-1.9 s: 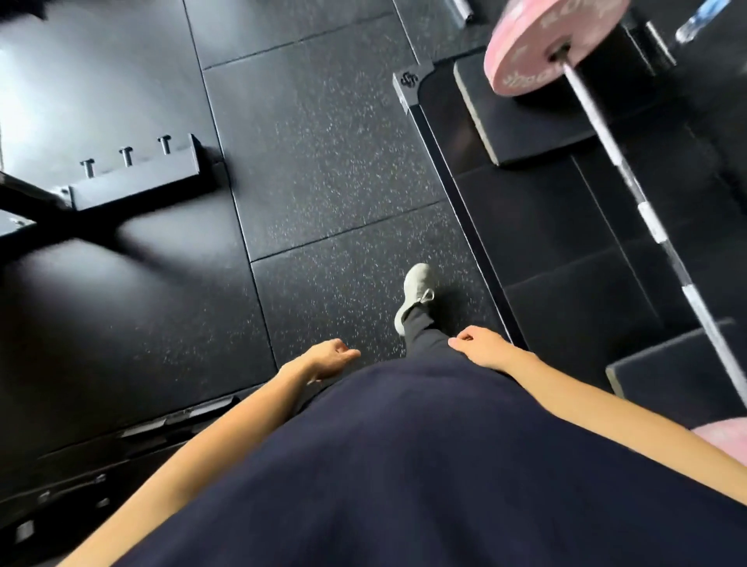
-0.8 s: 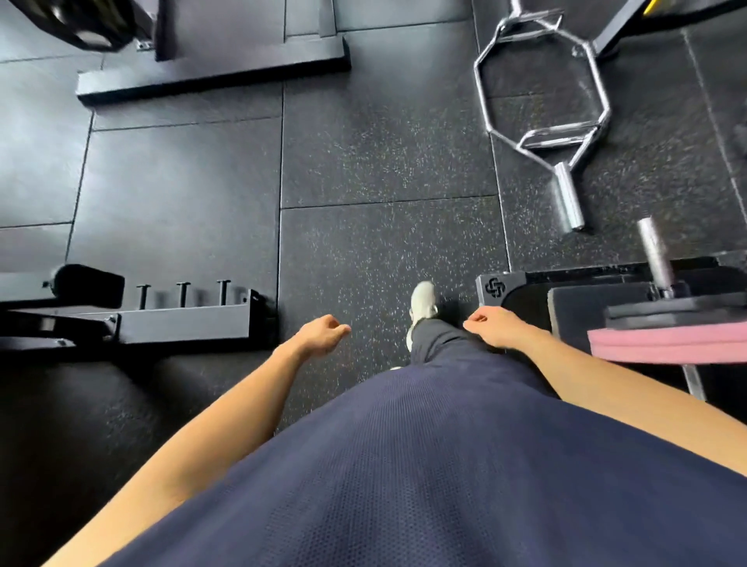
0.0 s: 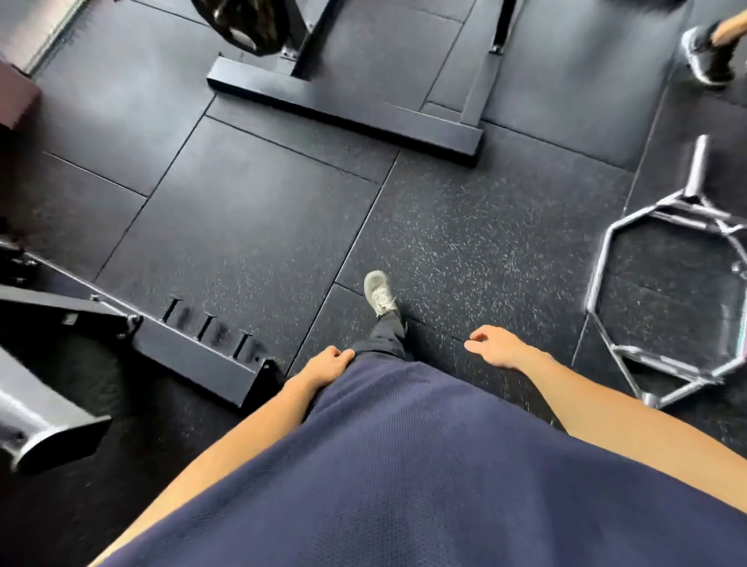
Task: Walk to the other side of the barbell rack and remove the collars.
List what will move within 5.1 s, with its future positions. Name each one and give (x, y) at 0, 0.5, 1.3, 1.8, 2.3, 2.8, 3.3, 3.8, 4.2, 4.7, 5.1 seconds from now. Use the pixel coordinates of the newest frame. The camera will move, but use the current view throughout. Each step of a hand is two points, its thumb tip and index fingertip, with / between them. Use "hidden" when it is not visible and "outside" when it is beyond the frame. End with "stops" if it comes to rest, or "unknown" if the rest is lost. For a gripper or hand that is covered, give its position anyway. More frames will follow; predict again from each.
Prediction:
left hand: (352, 344)/(344, 354) (293, 168)/(290, 185) (197, 46)/(200, 67) (92, 30)/(106, 59) (71, 33)/(96, 55) (6, 18)/(33, 53) outside outside outside unknown
right hand: (461, 337)/(468, 338) (383, 146)/(389, 156) outside/(257, 2) outside outside/(61, 4) outside outside outside outside unknown

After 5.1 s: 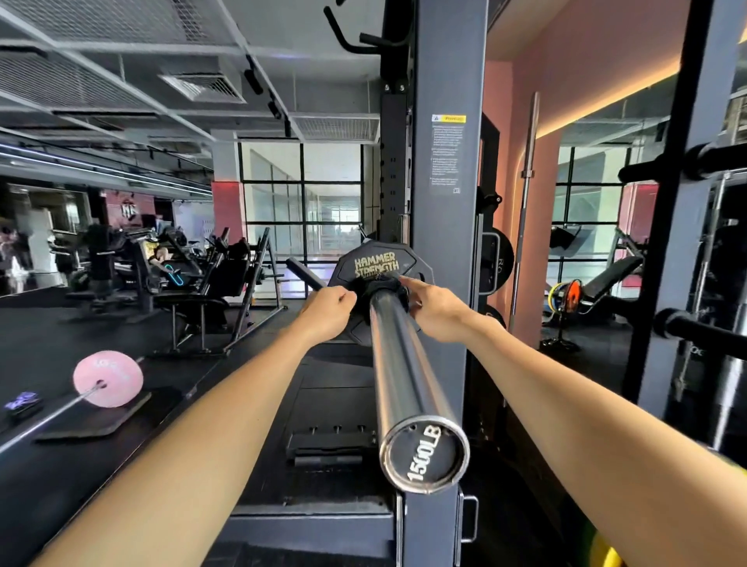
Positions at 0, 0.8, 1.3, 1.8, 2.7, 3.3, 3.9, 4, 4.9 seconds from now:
black barbell collar: (383, 297) (385, 294) (382, 288) (383, 295) (385, 295) (392, 313) (407, 358) (413, 382) outside
left hand: (350, 293)/(347, 314) (360, 280)/(362, 291) (373, 268)/(362, 283) (386, 269)/(391, 294) (376, 287)/(374, 299) (381, 297)/(388, 314) (385, 334)/(419, 367) (383, 343)/(418, 381) outside/(230, 551)
right hand: (425, 306)/(403, 276) (428, 301)/(411, 284) (384, 268)/(405, 292) (387, 269)/(399, 282) (417, 265)/(417, 286) (425, 291)/(422, 316) (459, 328)/(454, 368) (471, 340)/(461, 381) outside

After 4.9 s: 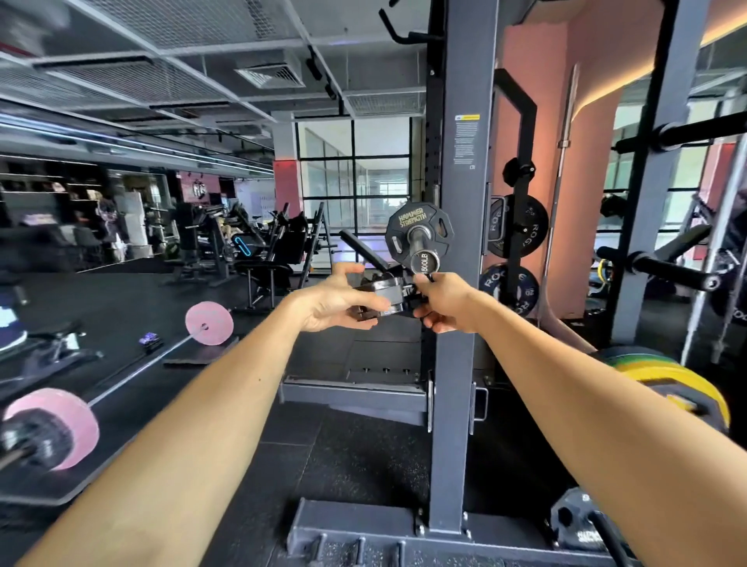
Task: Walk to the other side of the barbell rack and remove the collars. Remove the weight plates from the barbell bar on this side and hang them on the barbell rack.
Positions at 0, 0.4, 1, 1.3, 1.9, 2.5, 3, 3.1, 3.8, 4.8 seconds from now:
black barbell collar: (391, 293) (329, 296) (288, 309) (301, 323) (320, 369) (327, 382) (325, 374) (334, 373) stops
left hand: (382, 312)/(369, 278) (312, 323)/(317, 279) (279, 330)/(283, 290) (295, 338)/(291, 312) (315, 374)/(315, 356) (323, 385)/(323, 366) (324, 375)/(318, 356) (322, 368)/(316, 353) (314, 345)/(307, 326) (408, 260)/(400, 243)
right hand: (415, 279)/(411, 294) (343, 271)/(339, 289) (303, 291)/(297, 304) (307, 308)/(307, 318) (328, 360)/(329, 367) (333, 374)/(334, 381) (334, 363)/(342, 360) (330, 361)/(337, 355) (326, 341)/(335, 323) (444, 262)/(451, 244)

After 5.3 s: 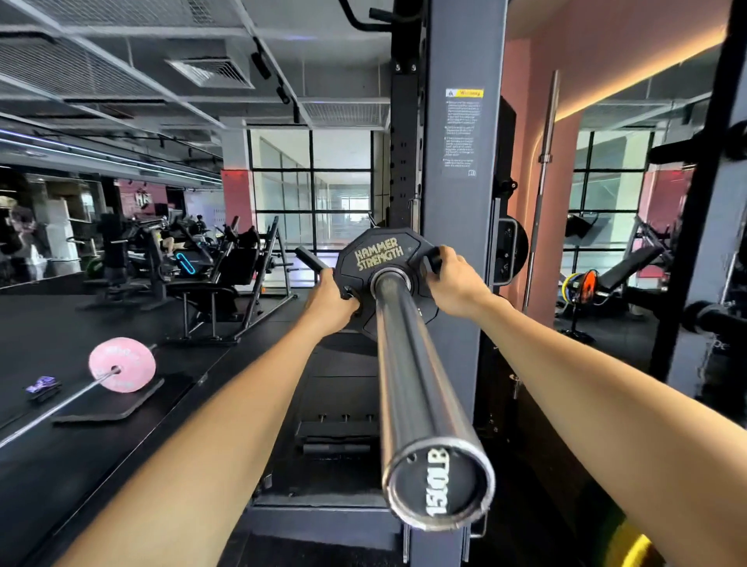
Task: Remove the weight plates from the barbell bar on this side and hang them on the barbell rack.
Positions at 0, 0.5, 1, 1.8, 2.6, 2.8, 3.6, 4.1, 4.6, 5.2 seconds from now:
black 2.5 kg Hammer Strength plate: (389, 282) (390, 291) (403, 341) (452, 470) outside outside outside outside outside outside
left hand: (357, 300)/(339, 278) (339, 303)/(332, 283) (310, 356)/(315, 319) (222, 499)/(252, 432) outside outside outside outside outside outside
right hand: (427, 266)/(434, 261) (443, 281)/(447, 267) (487, 321)/(489, 313) (639, 434)/(617, 407) outside outside outside outside outside outside

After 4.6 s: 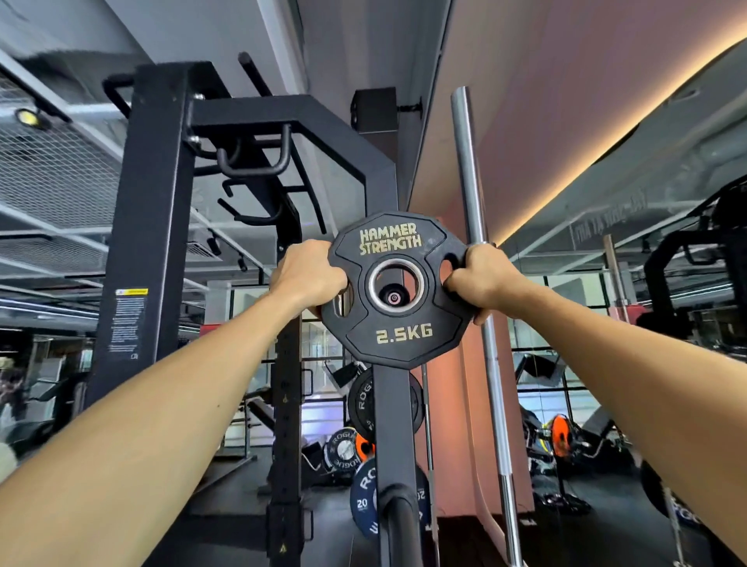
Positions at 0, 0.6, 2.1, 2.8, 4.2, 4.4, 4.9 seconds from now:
black 2.5 kg Hammer Strength plate: (397, 289) (394, 310) (387, 313) stops
small cream Rogue plate: (5, 462) (5, 462) (5, 462) (5, 462) (5, 462) (5, 462) outside
left hand: (334, 279)/(334, 279) (347, 305)/(348, 300) (324, 423)/(308, 396) outside outside outside outside
right hand: (458, 279)/(456, 286) (438, 302)/(433, 307) (392, 410)/(412, 385) (21, 484)/(110, 420) outside outside/(34, 456) outside

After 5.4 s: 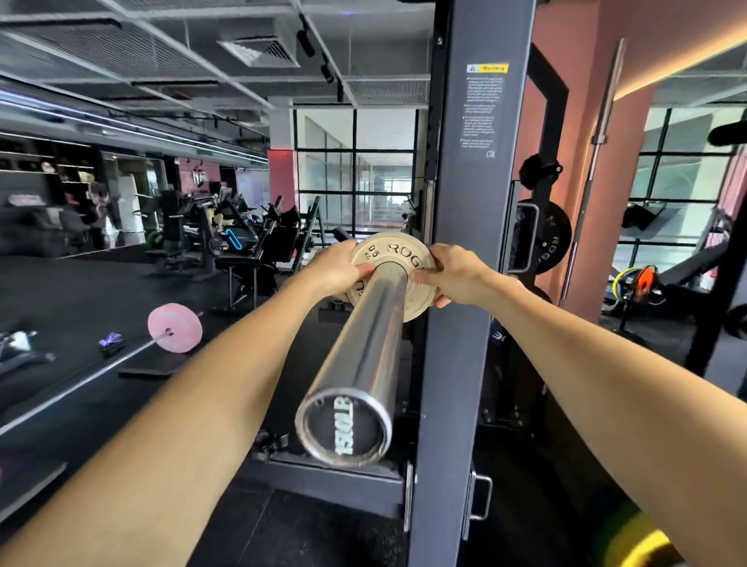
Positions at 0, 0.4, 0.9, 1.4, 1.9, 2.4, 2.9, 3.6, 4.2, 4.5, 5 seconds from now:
small cream Rogue plate: (391, 276) (382, 306) (360, 388) (422, 400) outside outside outside outside outside outside outside
left hand: (375, 263)/(369, 257) (362, 290)/(359, 282) (328, 349)/(325, 334) (376, 333)/(365, 318) outside outside outside outside outside outside outside
right hand: (413, 273)/(426, 273) (410, 304)/(429, 303) (406, 382)/(437, 377) (500, 400)/(510, 379) outside outside outside outside outside outside outside

